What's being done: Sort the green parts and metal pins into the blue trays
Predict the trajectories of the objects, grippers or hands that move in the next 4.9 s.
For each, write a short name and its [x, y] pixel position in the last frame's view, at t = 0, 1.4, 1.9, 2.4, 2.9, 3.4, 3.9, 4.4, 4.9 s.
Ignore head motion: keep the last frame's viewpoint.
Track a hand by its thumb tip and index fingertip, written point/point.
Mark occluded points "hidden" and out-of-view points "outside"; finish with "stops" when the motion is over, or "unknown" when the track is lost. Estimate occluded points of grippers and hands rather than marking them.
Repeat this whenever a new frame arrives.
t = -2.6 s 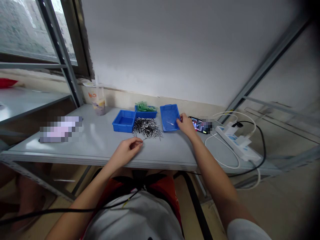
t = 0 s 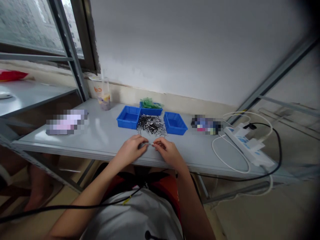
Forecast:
right hand: [155, 145]/[153, 145] [161, 148]/[153, 143] [162, 149]/[154, 145] [161, 150]/[154, 147] [161, 150]/[154, 147] [155, 147]/[152, 143] [154, 145]/[152, 147] [158, 142]/[155, 143] [156, 145]/[153, 146]

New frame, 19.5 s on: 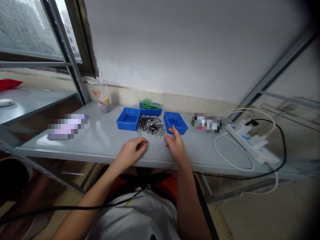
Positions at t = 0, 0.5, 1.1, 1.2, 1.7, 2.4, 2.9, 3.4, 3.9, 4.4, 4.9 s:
thin metal pin: hidden hidden hidden hidden hidden hidden hidden hidden hidden [160, 139] [153, 143]
right hand: [165, 134]/[171, 125] [167, 130]/[170, 123] [163, 140]/[160, 139] [162, 140]/[160, 140] [159, 142]/[157, 137] [160, 149]/[156, 145] [161, 143]/[159, 140] [160, 143]/[158, 144] [161, 142]/[160, 143] [164, 140]/[163, 142] [158, 144]/[156, 146]

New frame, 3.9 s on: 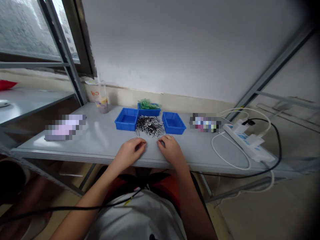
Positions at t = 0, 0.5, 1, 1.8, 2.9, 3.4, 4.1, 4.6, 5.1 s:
thin metal pin: hidden [159, 139] [151, 143] [145, 138] [150, 127] [152, 126] [151, 134] [149, 140] [149, 142]
left hand: [144, 145]/[147, 145] [145, 146]/[147, 145] [145, 146]/[147, 143] [140, 139]/[140, 140] [149, 129]/[149, 130] [151, 126]/[151, 127] [147, 135]/[147, 136] [147, 141]/[147, 140] [148, 142]/[149, 144]
right hand: [159, 142]/[159, 143] [163, 140]/[161, 142] [156, 144]/[154, 146] [160, 142]/[157, 134] [144, 150]/[144, 150] [135, 158]/[137, 158] [162, 137]/[161, 131] [154, 144]/[152, 148] [152, 145]/[150, 148]

